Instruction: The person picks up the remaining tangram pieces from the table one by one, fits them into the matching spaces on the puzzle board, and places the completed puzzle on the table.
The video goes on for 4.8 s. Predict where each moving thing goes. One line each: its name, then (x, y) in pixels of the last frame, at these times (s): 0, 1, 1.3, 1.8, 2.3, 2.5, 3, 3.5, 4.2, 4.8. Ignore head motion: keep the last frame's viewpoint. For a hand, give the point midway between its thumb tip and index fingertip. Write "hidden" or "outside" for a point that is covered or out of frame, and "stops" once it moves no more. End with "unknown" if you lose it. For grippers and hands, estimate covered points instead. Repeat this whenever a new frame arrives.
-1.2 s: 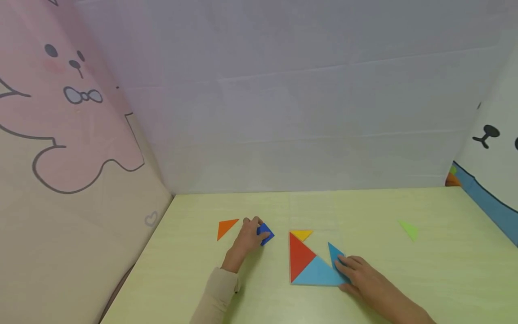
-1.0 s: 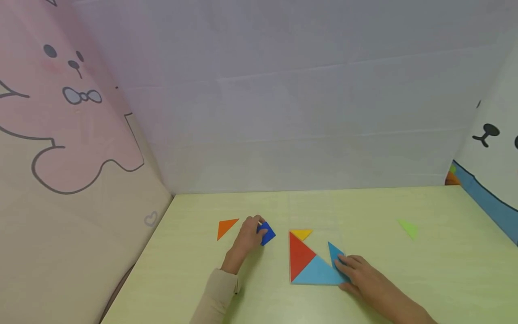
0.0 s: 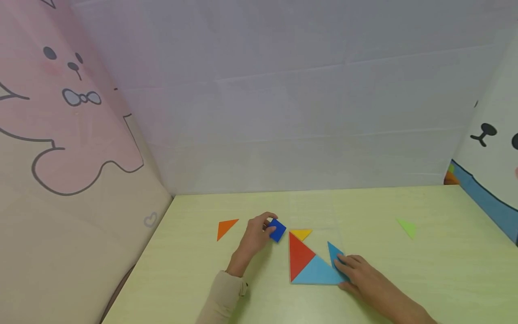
dark blue square tangram piece: (276, 230) (299, 231) (304, 233) (311, 236) (314, 239) stops
left hand: (274, 224) (298, 225) (303, 227) (310, 230) (313, 233) (314, 235) (317, 238) stops

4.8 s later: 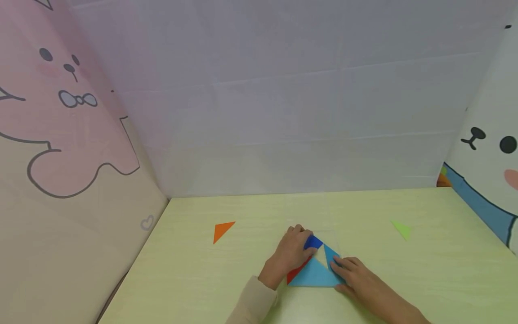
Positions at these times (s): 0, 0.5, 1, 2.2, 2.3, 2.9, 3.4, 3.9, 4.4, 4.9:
left hand: (312, 243) (309, 251) (307, 265) (309, 278) stops
right hand: (330, 277) (330, 276) (330, 277) (332, 276) (332, 275) (338, 263) (351, 256) (365, 247) (377, 242) (387, 236)

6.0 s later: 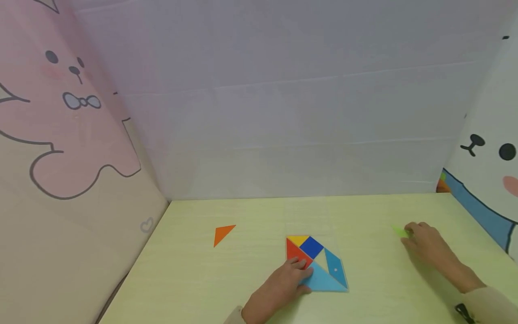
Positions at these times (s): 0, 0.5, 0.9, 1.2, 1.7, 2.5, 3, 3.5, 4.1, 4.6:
light green triangle tangram piece: (404, 234) (405, 235) (406, 238) (407, 239) (407, 240) (401, 240) (395, 238) (384, 239) (368, 241) (355, 245)
right hand: (404, 234) (405, 235) (406, 238) (409, 239) (410, 240) (403, 240) (397, 237) (386, 239) (370, 240) (354, 240)

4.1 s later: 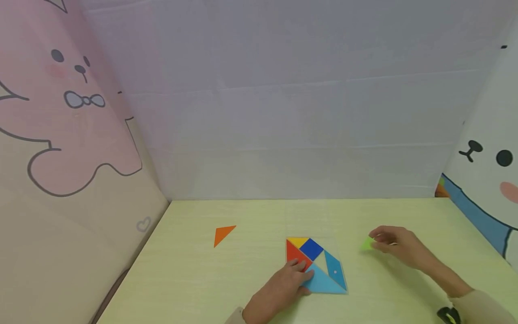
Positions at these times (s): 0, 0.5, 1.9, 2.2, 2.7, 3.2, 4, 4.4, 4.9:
light green triangle tangram piece: (368, 243) (355, 247) (333, 256) (329, 257) (323, 261) stops
right hand: (369, 242) (354, 242) (329, 248) (325, 249) (320, 253) (318, 256) stops

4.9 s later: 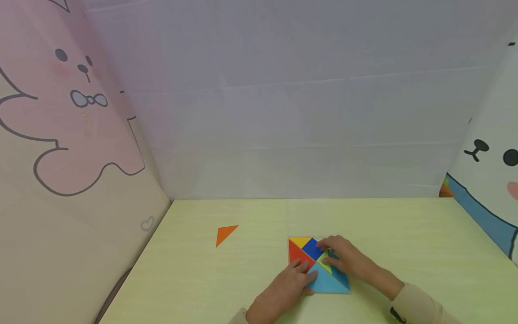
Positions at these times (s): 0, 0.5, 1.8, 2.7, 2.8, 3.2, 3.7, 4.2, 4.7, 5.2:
left hand: (314, 285) (315, 285) (301, 272) (279, 253) (277, 252) (271, 249) (260, 244) (254, 240) (242, 237) (234, 232)
right hand: (318, 255) (319, 255) (327, 268) (330, 282) (331, 284) stops

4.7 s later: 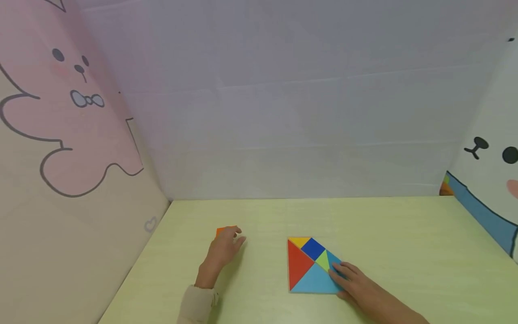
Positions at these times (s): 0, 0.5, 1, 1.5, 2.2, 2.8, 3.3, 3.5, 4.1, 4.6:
orange triangle tangram piece: (221, 231) (221, 231) (228, 230) (227, 231) (227, 232) (228, 233) (231, 234) (232, 233) (242, 231) (254, 230)
left hand: (242, 237) (234, 233) (228, 234) (228, 234) (226, 234) (225, 233) (228, 232) (230, 231) (241, 227) (252, 227)

